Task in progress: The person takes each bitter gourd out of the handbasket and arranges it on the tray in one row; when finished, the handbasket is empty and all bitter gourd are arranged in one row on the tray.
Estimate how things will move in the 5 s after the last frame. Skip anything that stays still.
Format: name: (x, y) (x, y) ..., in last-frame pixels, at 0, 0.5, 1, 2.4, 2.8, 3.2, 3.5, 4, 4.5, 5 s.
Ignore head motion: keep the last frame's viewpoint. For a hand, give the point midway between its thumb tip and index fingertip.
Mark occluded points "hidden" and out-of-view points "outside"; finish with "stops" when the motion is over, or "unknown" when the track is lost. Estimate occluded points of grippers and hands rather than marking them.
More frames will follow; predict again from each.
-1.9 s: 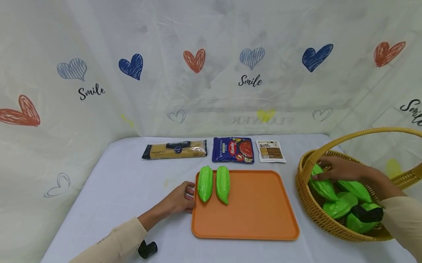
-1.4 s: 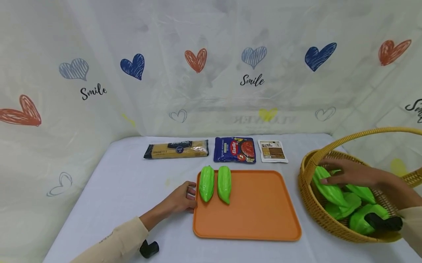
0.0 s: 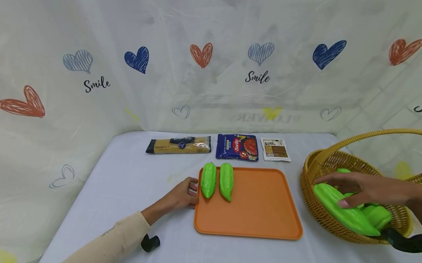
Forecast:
green bitter gourd: (344, 209) (326, 212) (312, 209) (270, 192) (263, 190) (256, 186) (251, 185) (243, 183) (239, 182) (239, 181)
right hand: (332, 190) (317, 195) (306, 192) (270, 178) (263, 176) (258, 174) (253, 172) (246, 171) stops

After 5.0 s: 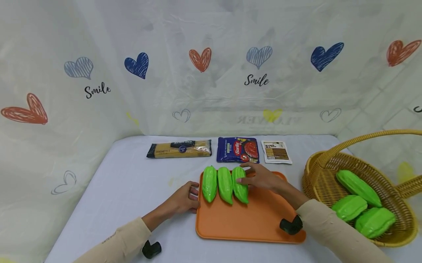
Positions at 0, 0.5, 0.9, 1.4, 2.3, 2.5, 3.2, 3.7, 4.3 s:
right hand: (244, 173) (252, 170) (261, 170) (279, 177) (335, 197) (344, 186) (349, 164) (348, 168) (347, 174)

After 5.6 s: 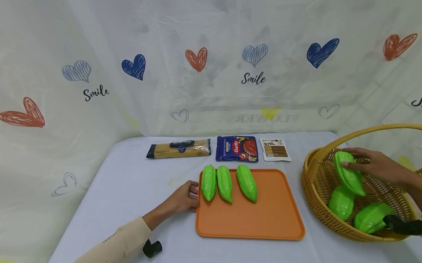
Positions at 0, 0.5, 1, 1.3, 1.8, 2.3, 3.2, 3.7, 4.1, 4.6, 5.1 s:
green bitter gourd: (349, 172) (338, 188) (340, 196) (342, 210) (328, 216) (308, 209) (281, 197) (272, 192) (268, 188) (262, 185) (253, 184)
right hand: (348, 156) (336, 168) (336, 173) (334, 186) (318, 194) (304, 189) (281, 179) (274, 178) (269, 175) (264, 173) (255, 173)

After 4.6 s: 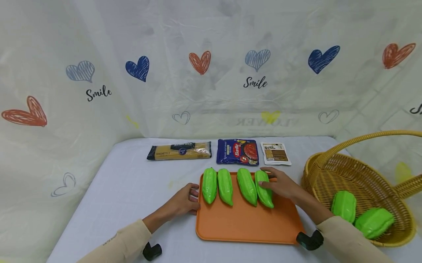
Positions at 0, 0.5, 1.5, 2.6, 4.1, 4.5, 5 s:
green bitter gourd: (264, 188) (254, 187) stops
right hand: (265, 176) (256, 176) (262, 179) (304, 182) (340, 178) (334, 182) (335, 188)

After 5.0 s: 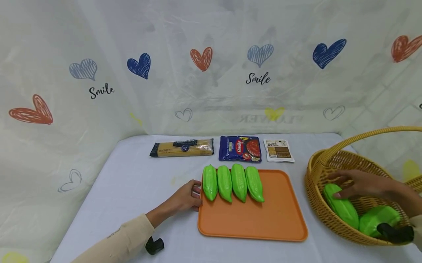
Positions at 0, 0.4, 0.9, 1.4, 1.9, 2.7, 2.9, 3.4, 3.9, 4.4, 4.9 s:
green bitter gourd: (341, 205) (340, 205) (340, 203) (338, 197) (341, 191) (345, 193) (345, 196) (345, 204) (333, 204) (315, 200) (294, 195)
right hand: (339, 186) (336, 190) (337, 187) (336, 181) (340, 171) (343, 170) (342, 172) (338, 178) (329, 179) (315, 179) (296, 176)

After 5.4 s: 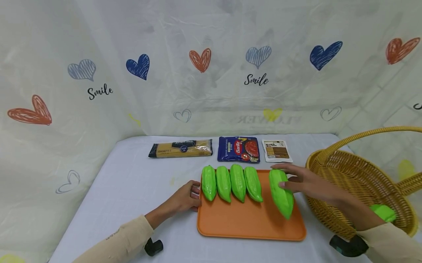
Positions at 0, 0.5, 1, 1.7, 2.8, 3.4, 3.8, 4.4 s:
green bitter gourd: (282, 193) (275, 190) (273, 189) (268, 185) stops
right hand: (281, 176) (273, 174) (271, 175) (269, 172) (271, 171) (275, 166) (279, 175) (305, 188)

